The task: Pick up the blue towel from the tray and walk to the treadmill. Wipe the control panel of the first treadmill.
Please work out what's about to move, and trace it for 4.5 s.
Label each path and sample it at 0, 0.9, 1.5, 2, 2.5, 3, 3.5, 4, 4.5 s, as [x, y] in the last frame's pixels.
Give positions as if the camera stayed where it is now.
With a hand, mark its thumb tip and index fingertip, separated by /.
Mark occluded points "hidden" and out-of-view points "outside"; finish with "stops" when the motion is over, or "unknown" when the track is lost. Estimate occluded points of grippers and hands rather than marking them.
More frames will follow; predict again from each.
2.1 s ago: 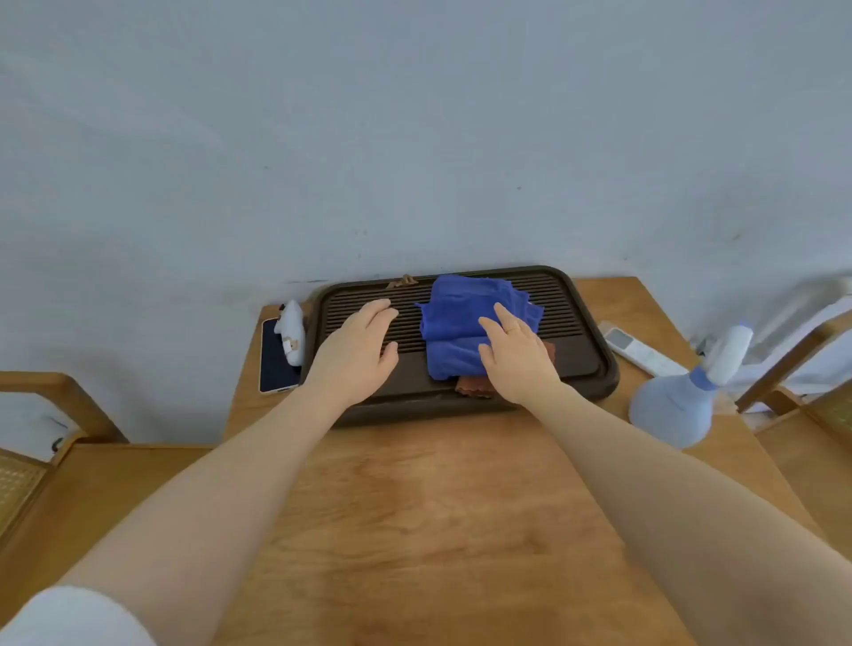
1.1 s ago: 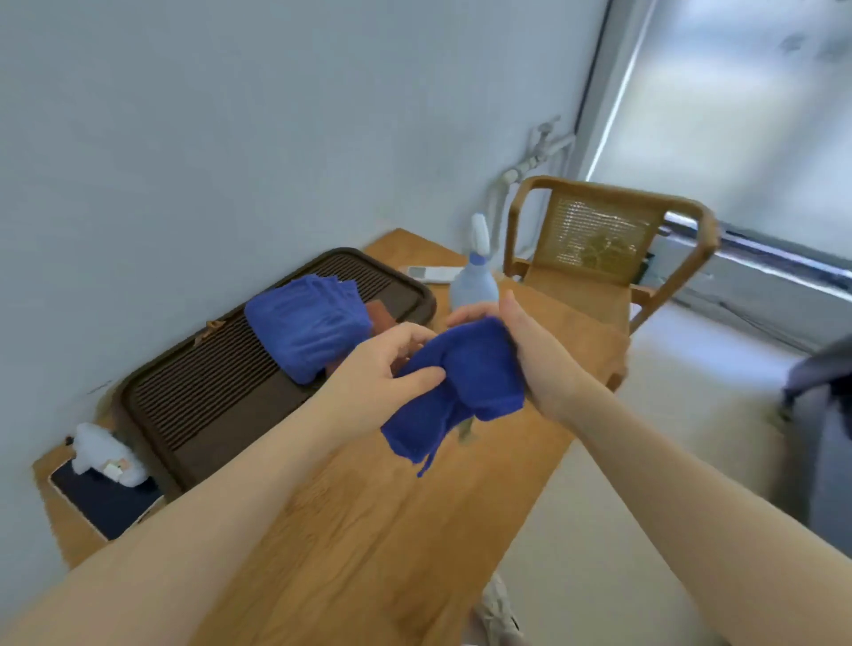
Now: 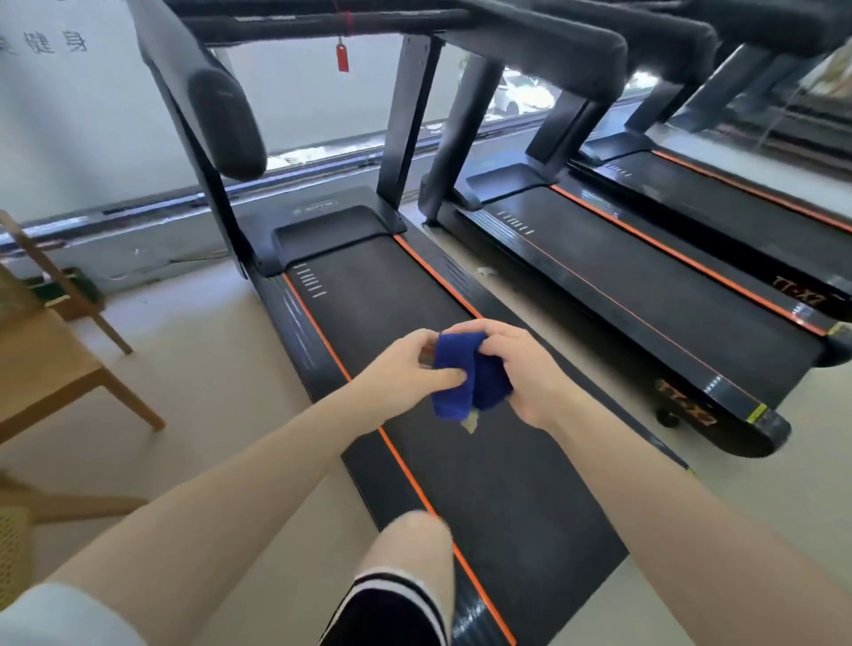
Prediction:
blue towel: [467, 374] [431, 51] outside outside outside outside outside outside outside
left hand: [461, 369]/[458, 349] [415, 29]/[413, 29] outside outside outside outside outside stops
right hand: [480, 348]/[445, 338] [429, 15]/[426, 15] outside outside outside outside outside outside outside

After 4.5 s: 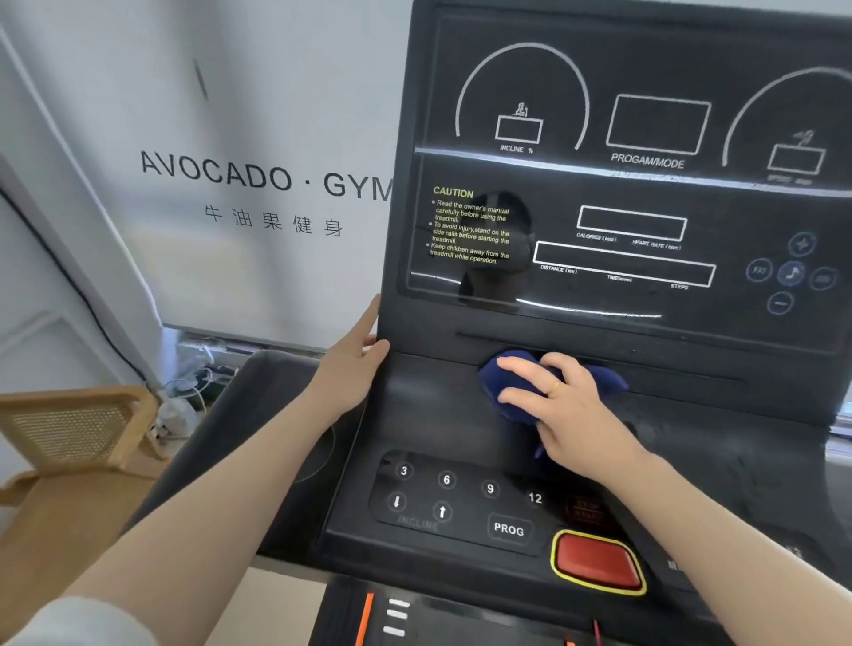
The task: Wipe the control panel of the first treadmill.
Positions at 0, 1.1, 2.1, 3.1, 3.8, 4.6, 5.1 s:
blue towel: [539, 385] [460, 324] [414, 401] [501, 420] [449, 337] [439, 296] [427, 262]
left hand: [385, 337]/[385, 287] [383, 330]/[383, 275] [384, 333]/[388, 288] [378, 338]/[390, 297] [378, 325]/[373, 293] [392, 254]/[396, 220] [389, 259]/[405, 226]
right hand: [549, 410]/[507, 394] [443, 343]/[438, 300] [427, 418]/[392, 405] [517, 448]/[486, 416] [451, 367]/[424, 328] [431, 330]/[407, 271] [426, 285]/[397, 233]

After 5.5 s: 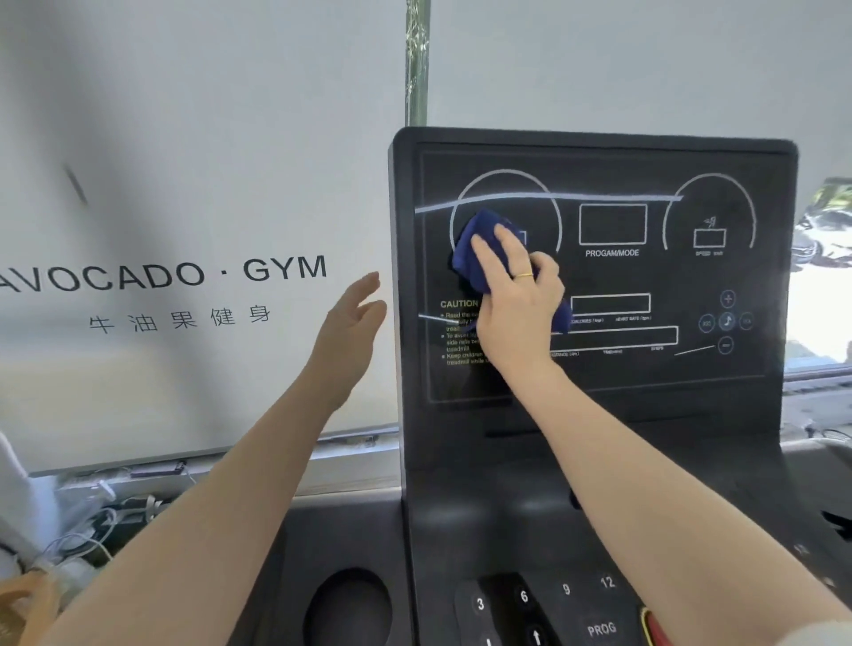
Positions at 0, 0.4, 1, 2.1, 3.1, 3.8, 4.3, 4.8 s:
blue towel: [502, 266] [505, 190] [522, 170] [531, 277] [456, 408] [466, 443] [478, 458] [561, 462]
left hand: [381, 302]/[380, 272] [401, 217]/[399, 180] [401, 222]/[393, 182] [397, 300]/[393, 266] [389, 406]/[408, 384] [399, 451]/[400, 401] [413, 474]/[398, 412] [425, 473]/[392, 413]
right hand: [496, 297]/[479, 245] [505, 204]/[491, 154] [509, 179]/[506, 128] [530, 304]/[504, 257] [465, 439]/[420, 404] [459, 489]/[425, 467] [478, 492]/[446, 468] [576, 480]/[530, 459]

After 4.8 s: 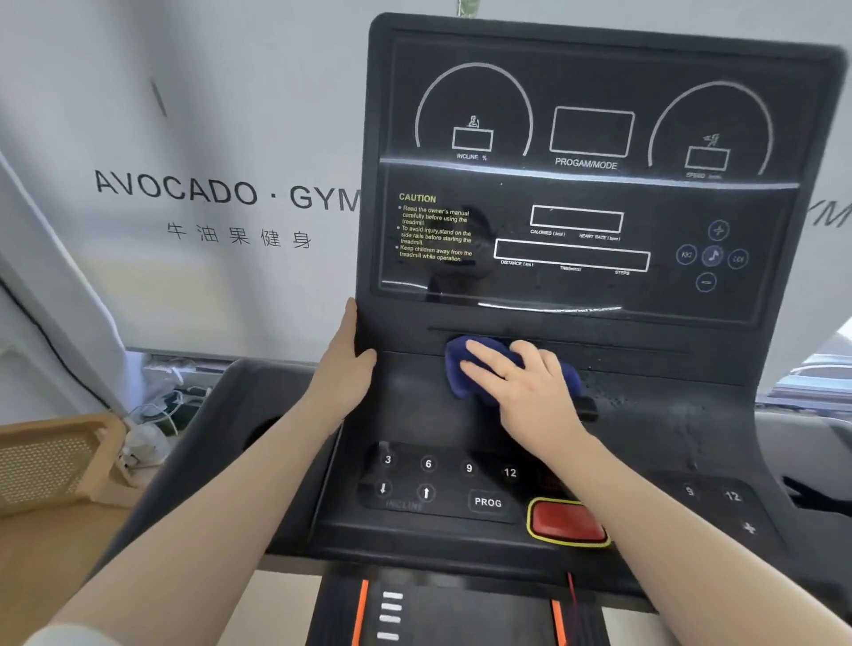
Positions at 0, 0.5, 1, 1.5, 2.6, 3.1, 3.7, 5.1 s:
blue towel: [502, 372] [548, 376] [539, 372] [534, 379] [585, 446] [550, 293] [502, 232] [472, 95]
left hand: [369, 353]/[350, 297] [388, 348]/[361, 297] [435, 385]/[445, 331] [463, 398]/[466, 348] [473, 391]/[466, 336] [433, 339]/[436, 286] [419, 316]/[363, 220] [419, 219]/[382, 105]
right hand: [514, 391]/[472, 362] [566, 402]/[521, 364] [557, 391]/[519, 370] [542, 420]/[505, 384] [605, 461]/[555, 438] [563, 323]/[539, 273] [489, 249]/[474, 208] [463, 123]/[435, 73]

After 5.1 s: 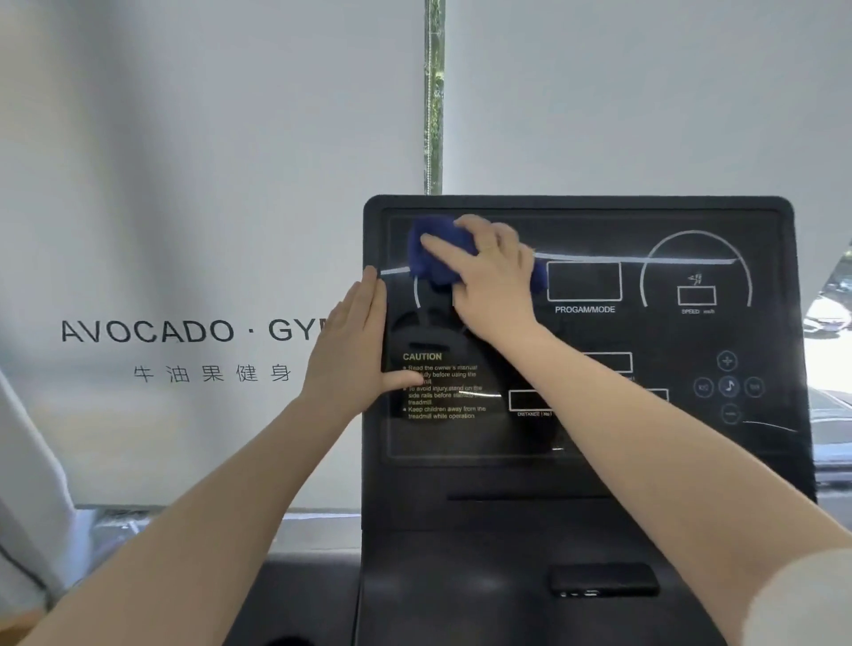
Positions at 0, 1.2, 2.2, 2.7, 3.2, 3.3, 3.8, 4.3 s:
blue towel: [466, 256] [547, 262] [490, 290] [470, 261] [484, 331] [486, 330] [503, 369] [632, 260]
left hand: [426, 376]/[380, 272] [430, 367]/[384, 286] [441, 401]/[390, 312] [442, 402]/[371, 303] [466, 400]/[397, 307] [473, 404]/[398, 312] [473, 413]/[399, 330] [528, 404]/[461, 320]
right hand: [459, 280]/[429, 239] [540, 293]/[518, 251] [476, 316]/[487, 278] [473, 285]/[458, 254] [466, 357]/[463, 322] [480, 348]/[468, 323] [500, 388]/[480, 363] [626, 285]/[615, 248]

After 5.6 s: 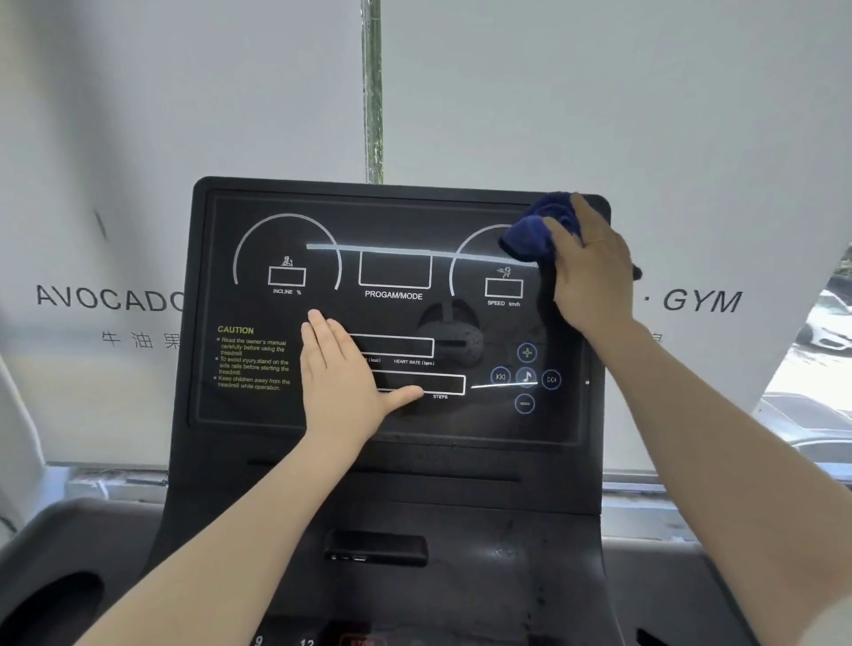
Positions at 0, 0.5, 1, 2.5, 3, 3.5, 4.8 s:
blue towel: [556, 233] [566, 224] [488, 317] [551, 346] [552, 349] [463, 433] [382, 458]
left hand: [422, 390]/[325, 330] [422, 383]/[326, 330] [412, 397]/[328, 316] [384, 398]/[343, 325] [446, 457]/[408, 365] [431, 482]/[401, 380] [295, 526]/[288, 429]
right hand: [560, 256]/[546, 218] [579, 246]/[566, 201] [509, 339]/[485, 306] [568, 382]/[550, 335] [561, 383]/[544, 338] [469, 456]/[442, 426] [355, 478]/[353, 461]

